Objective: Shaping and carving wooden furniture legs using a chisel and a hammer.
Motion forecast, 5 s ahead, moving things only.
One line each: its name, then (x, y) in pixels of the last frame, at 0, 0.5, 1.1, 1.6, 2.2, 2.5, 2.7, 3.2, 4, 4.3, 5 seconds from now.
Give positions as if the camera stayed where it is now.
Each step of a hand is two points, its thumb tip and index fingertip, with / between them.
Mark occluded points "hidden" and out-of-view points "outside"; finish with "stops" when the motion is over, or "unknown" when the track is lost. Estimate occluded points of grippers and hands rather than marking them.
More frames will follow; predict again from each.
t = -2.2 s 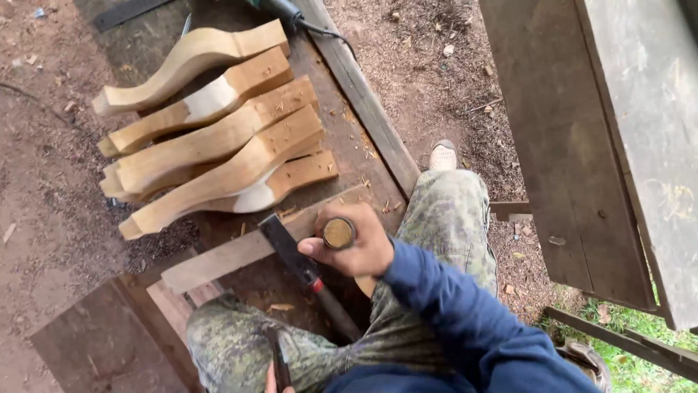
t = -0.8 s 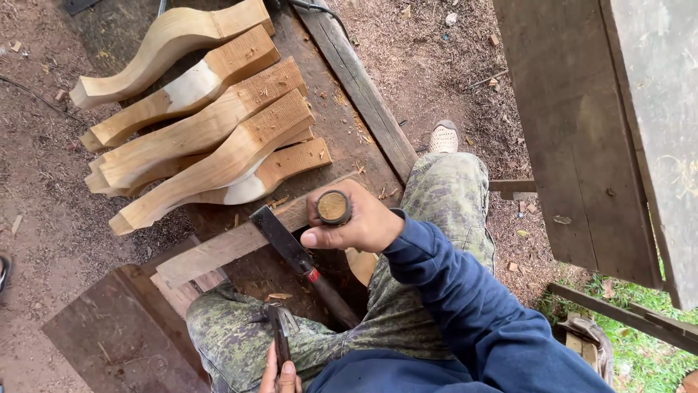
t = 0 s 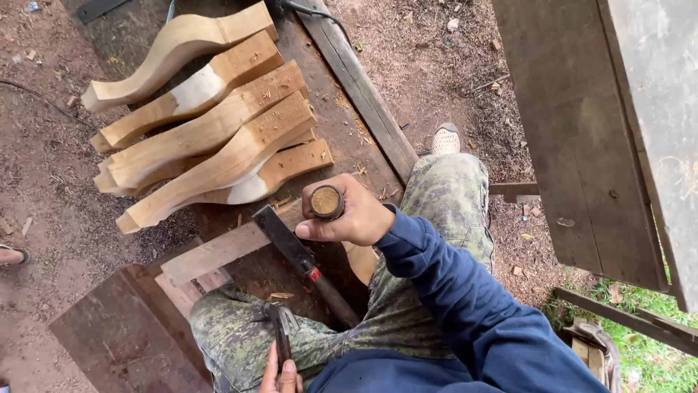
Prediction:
wooden-handled chisel with metal ring: (326, 202) (324, 203) (312, 202) (329, 208) (328, 201) (328, 199) (327, 203) hidden hidden (346, 201) (337, 211)
claw hammer with dark handle: (281, 337) (282, 340) (246, 295) (268, 272) (283, 305) (283, 304) (281, 301) (321, 253) (337, 282) (333, 314) (308, 303)
left hand: (288, 363)/(275, 343) (290, 362)/(277, 343) (254, 340)/(227, 304) (268, 313)/(243, 262) (292, 338)/(268, 297) (292, 339)/(269, 298) (288, 345)/(266, 300) (313, 302)/(302, 245) (327, 332)/(320, 275) (322, 365)/(305, 314) (304, 357)/(288, 303)
right hand: (300, 234)/(321, 226) (297, 234)/(319, 227) (288, 234)/(308, 226) (302, 232)/(315, 227) (299, 224)/(321, 226) (300, 222)/(315, 223) (299, 228)/(320, 226) (319, 230)/(320, 218) (327, 265)/(336, 251) (325, 227)/(323, 217) (313, 234)/(326, 224)

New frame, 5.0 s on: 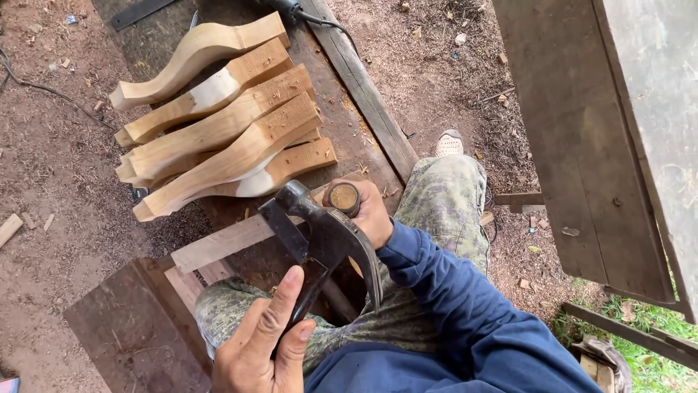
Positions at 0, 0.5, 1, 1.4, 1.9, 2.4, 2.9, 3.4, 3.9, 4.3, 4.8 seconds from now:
wooden-handled chisel with metal ring: (342, 199) (349, 210) (353, 226) (348, 218) (342, 207) (337, 197) (328, 190) (322, 185) hidden hidden hidden
claw hammer with dark handle: (313, 273) (308, 283) (321, 301) (330, 265) (294, 256) (296, 252) (274, 234) (247, 201) (299, 195) (314, 228) (308, 226)
left hand: (308, 322)/(295, 271) (308, 323)/(285, 277) (320, 331)/(303, 299) (320, 304)/(312, 259) (288, 302)/(271, 253) (294, 296)/(279, 248) (274, 276)/(256, 229) (245, 252)/(225, 200) (291, 239)/(285, 188) (303, 273)/(298, 224) (297, 271)/(291, 214)
right hand: (320, 219)/(332, 211) (326, 231)/(336, 221) (334, 252)/(339, 231) (323, 235)/(339, 229) (319, 255)/(317, 242) (315, 223)/(324, 214) (308, 211)/(307, 204) (301, 204)/(296, 193) (313, 202)/(301, 187) (323, 216)/(325, 207) (327, 229)/(331, 221)

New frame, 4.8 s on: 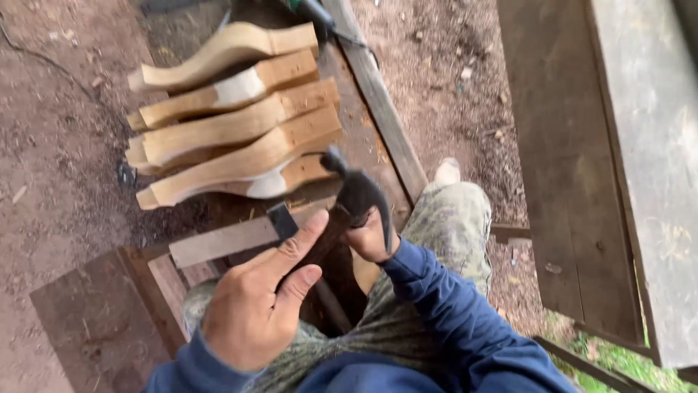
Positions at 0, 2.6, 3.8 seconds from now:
claw hammer with dark handle: (334, 224) (269, 350) (331, 212)
left hand: (316, 267)/(319, 209) (275, 366)/(268, 346) (315, 251)/(316, 203)
right hand: (333, 230)/(338, 222) (346, 220)/(363, 222) (331, 213)/(332, 201)

